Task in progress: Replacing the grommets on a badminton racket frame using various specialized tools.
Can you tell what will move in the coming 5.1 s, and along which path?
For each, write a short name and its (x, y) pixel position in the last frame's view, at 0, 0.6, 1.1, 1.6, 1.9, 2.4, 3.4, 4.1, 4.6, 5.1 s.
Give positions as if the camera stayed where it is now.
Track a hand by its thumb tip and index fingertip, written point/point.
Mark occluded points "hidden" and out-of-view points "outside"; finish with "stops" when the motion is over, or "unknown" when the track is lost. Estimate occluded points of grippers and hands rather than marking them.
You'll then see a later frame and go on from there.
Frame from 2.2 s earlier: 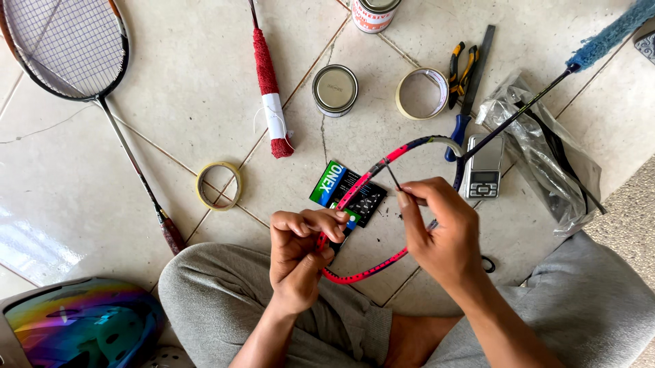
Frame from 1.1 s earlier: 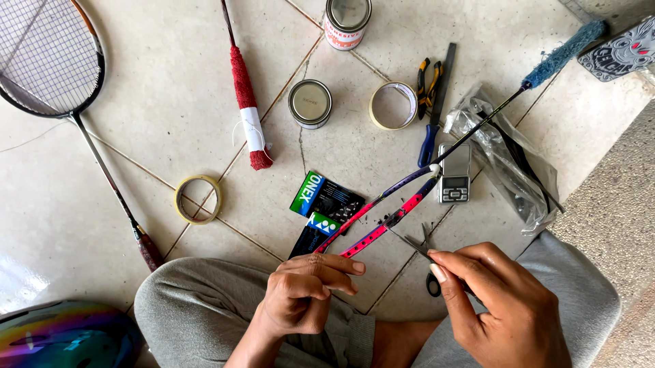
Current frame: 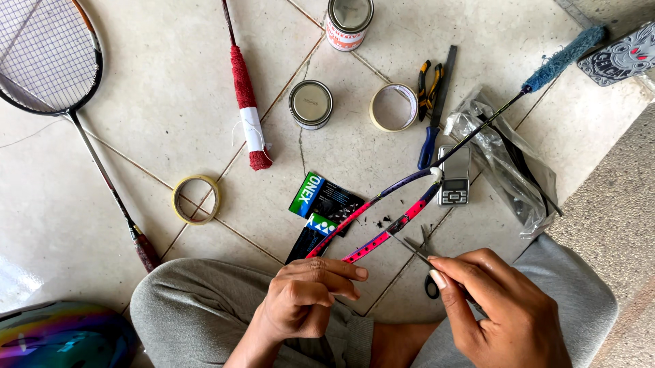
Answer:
thin metal awl with brown handle: (432, 266) (435, 265) (437, 262) (441, 259) (442, 260) (446, 254) (439, 256) (414, 256) (383, 219) (371, 221)
left hand: (321, 281)/(325, 304) (321, 281)/(324, 305) (319, 281)/(325, 304) (320, 283)/(325, 305) (321, 282)/(325, 305) (321, 279)/(319, 300) (318, 278)/(317, 299) (317, 277)/(313, 295) (309, 264)/(290, 260) (309, 266)/(291, 258)
right hand: (443, 274)/(430, 259) (447, 270)/(436, 259) (449, 267)/(438, 257) (454, 265)/(442, 254) (454, 266)/(442, 255) (455, 261)/(444, 251) (449, 263)/(441, 253) (423, 264)/(418, 257) (382, 225)/(385, 218) (368, 220)/(371, 216)

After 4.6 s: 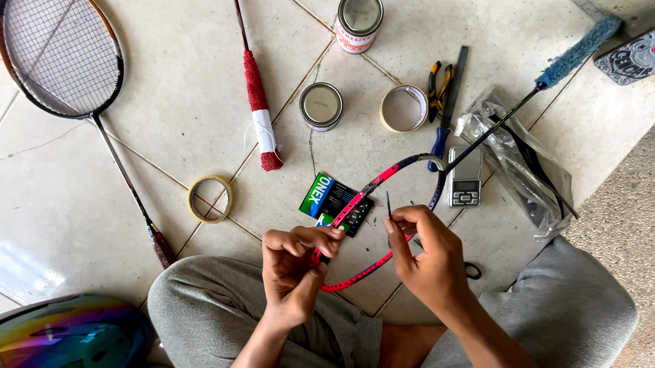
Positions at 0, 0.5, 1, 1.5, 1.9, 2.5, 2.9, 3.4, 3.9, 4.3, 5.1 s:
pink unstrung badminton racket with blue grip: (446, 170) (444, 170) (443, 169) (442, 170) (444, 170) (441, 170) (445, 167) (433, 139) (423, 131) (434, 127) (425, 119)
thin metal awl with brown handle: (391, 219) (379, 221) (388, 226) (400, 217) (404, 213) (405, 212) (451, 206) (449, 220) (428, 213) (415, 266) (405, 270)
left hand: (317, 263)/(299, 258) (318, 265)/(300, 256) (317, 263)/(296, 255) (317, 264)/(297, 257) (319, 264)/(299, 258) (318, 264)/(299, 260) (322, 283)/(329, 299) (310, 261)/(312, 244) (307, 247)/(310, 248) (305, 251)/(315, 254) (298, 233)/(298, 230)
right hand: (391, 225)/(393, 218) (376, 220)/(379, 216) (386, 225)/(384, 223) (403, 217)/(400, 216) (405, 212)/(405, 209) (406, 214)/(406, 210) (449, 206)/(436, 215) (423, 215)/(415, 229) (410, 215)/(398, 223) (418, 276)/(416, 293) (402, 281)/(411, 288)

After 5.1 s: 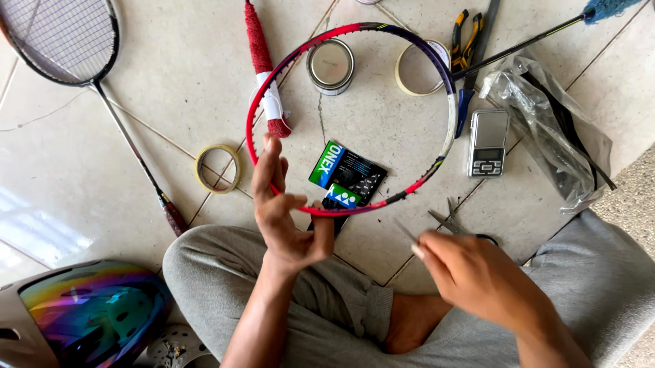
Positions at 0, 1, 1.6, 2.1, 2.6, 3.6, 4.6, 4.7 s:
pink unstrung badminton racket with blue grip: (452, 78) (445, 112) (418, 87) (410, 79) (408, 83) (411, 78) stops
thin metal awl with brown handle: (420, 244) (375, 224) stops
narrow yellowish roll of clear tape: (218, 169) (218, 169) (218, 169) (218, 169) (218, 169) (263, 183) (359, 260) (366, 269)
left hand: (309, 206)/(308, 204) (307, 207)/(283, 187) (276, 133)/(273, 132) (273, 126)/(267, 122) (273, 142)/(259, 128) (129, 202)/(81, 160) outside/(352, 334) outside/(362, 345)
right hand: (417, 256)/(426, 263) (446, 217)/(456, 206) (465, 192)/(470, 187) (439, 164)/(443, 153) (422, 172)/(423, 162) (251, 229)/(246, 228) (464, 341)/(490, 287) (458, 333)/(486, 281)

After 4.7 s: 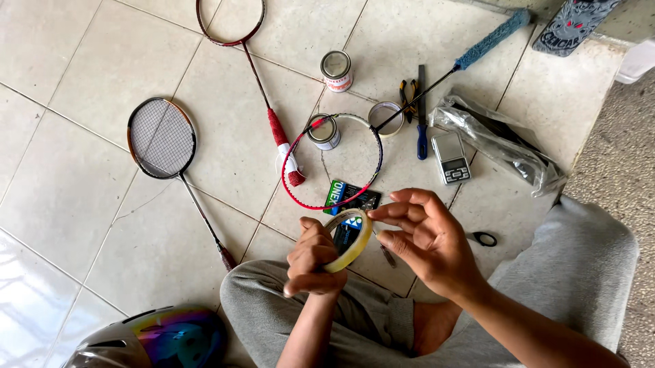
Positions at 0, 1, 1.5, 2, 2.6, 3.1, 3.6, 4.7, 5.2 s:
narrow yellowish roll of clear tape: (346, 241) (313, 212) (306, 227) (315, 236) (329, 250) (314, 252) (254, 226) (283, 216) (283, 216)
left hand: (285, 290)/(332, 263) (322, 213)/(321, 202) (312, 222)/(307, 227) (379, 248)/(371, 249) (365, 268)/(363, 261) (322, 264)/(323, 261) (282, 227)/(263, 205) (393, 226)/(379, 215) (378, 224)/(362, 230)
right hand: (384, 238)/(392, 203) (475, 133)/(509, 117) (464, 149)/(463, 138) (394, 246)/(381, 242) (391, 264)/(401, 260) (408, 244)/(412, 253) (433, 206)/(425, 214) (421, 210)/(401, 198) (398, 202)/(375, 215)

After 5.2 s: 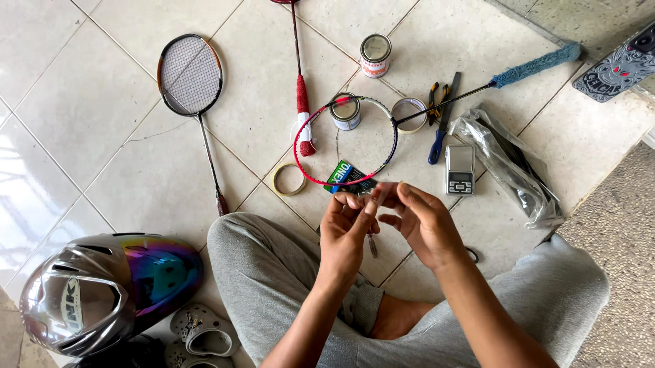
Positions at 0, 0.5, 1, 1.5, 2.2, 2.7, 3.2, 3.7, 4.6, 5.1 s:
pink unstrung badminton racket with blue grip: (396, 124) (394, 122) (406, 132) (396, 166) (471, 320) (463, 329) (458, 330) (461, 331) stops
strip of clear tape: (375, 196) hidden hidden hidden (377, 315) (404, 317) (394, 306) (395, 303) (393, 310) (387, 316)
left hand: (374, 202)/(358, 204) (320, 140)/(316, 129) (318, 141)/(314, 137) (281, 203)/(260, 197) (336, 301)/(325, 291) (360, 305)/(366, 301) (378, 318)/(372, 299) (377, 314)/(372, 296) (388, 311)/(372, 303) (387, 332)/(380, 326)
right hand: (398, 187)/(374, 195) (445, 165)/(442, 165) (456, 157)/(456, 157) (434, 177)/(430, 171) (390, 312)/(388, 319) (407, 304)/(416, 317) (397, 293)/(405, 308) (398, 287)/(405, 299) (396, 292)/(399, 298) (389, 304)/(395, 310)

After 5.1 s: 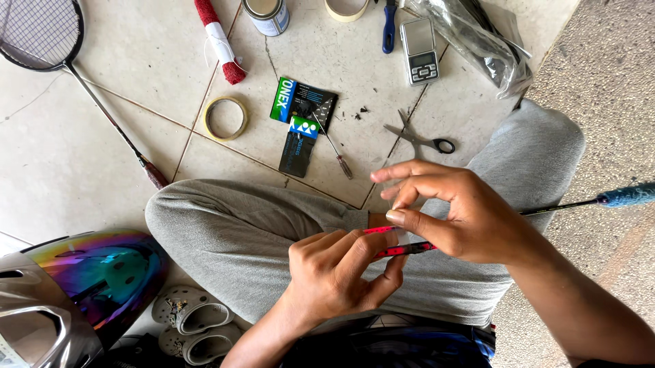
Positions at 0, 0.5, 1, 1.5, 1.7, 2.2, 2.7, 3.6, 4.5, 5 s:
pink unstrung badminton racket with blue grip: (468, 223) (479, 223) (479, 215) (478, 212) (476, 211) (487, 218) (487, 225) (488, 224) (468, 217) (482, 224)
strip of clear tape: (393, 231) (376, 197) (368, 186) (391, 206) (401, 223) (430, 211) (407, 224) (402, 231) (401, 250) (410, 220)
left hand: (398, 248)/(389, 245) (404, 256)/(405, 246) (383, 207)/(384, 201) (384, 193)/(384, 187) (382, 196)/(386, 190) (398, 240)/(397, 226) (403, 271)/(399, 270) (399, 269)/(411, 265) (381, 208)/(388, 211) (394, 245)/(374, 252)
right hand: (392, 217)/(400, 221) (391, 235)/(408, 242) (417, 260)/(408, 233) (389, 242)/(382, 248) (421, 288)/(413, 304) (526, 149)/(485, 185) (402, 170)/(386, 186) (418, 146)/(374, 159) (411, 296)/(399, 312) (458, 165)/(410, 176)

